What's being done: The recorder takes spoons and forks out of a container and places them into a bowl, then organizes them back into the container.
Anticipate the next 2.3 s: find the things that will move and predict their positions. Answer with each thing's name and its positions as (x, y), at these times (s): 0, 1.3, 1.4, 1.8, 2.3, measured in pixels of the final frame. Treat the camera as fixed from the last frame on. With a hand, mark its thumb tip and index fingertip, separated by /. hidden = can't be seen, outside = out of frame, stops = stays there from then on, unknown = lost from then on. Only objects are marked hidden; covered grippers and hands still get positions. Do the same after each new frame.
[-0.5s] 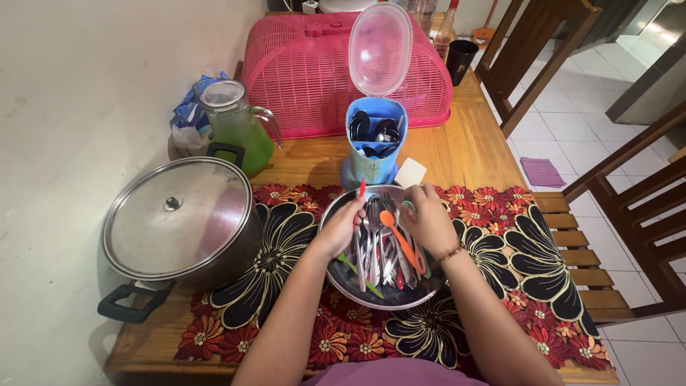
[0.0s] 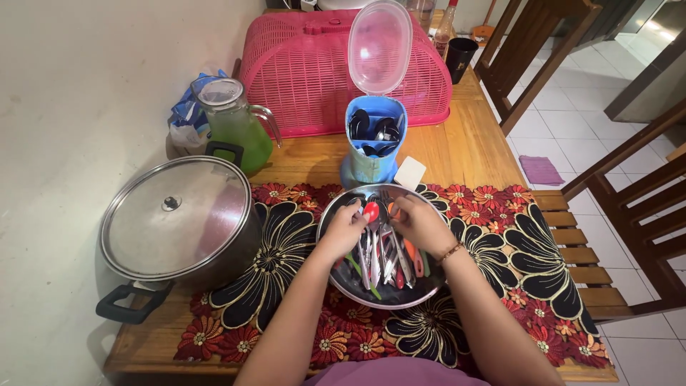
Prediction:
red plastic spoon: (361, 227) (359, 255) stops
mint green plastic spoon: (419, 244) (414, 247) (415, 247) (412, 220) (412, 220)
left hand: (365, 217)/(359, 201) (371, 224)/(370, 211) (374, 236)/(375, 223) (388, 211)/(395, 185) (388, 199)/(393, 185)
right hand: (394, 225)/(394, 215) (389, 223)/(390, 215) (391, 222)/(391, 214) (420, 176)/(421, 171) (403, 178)/(415, 169)

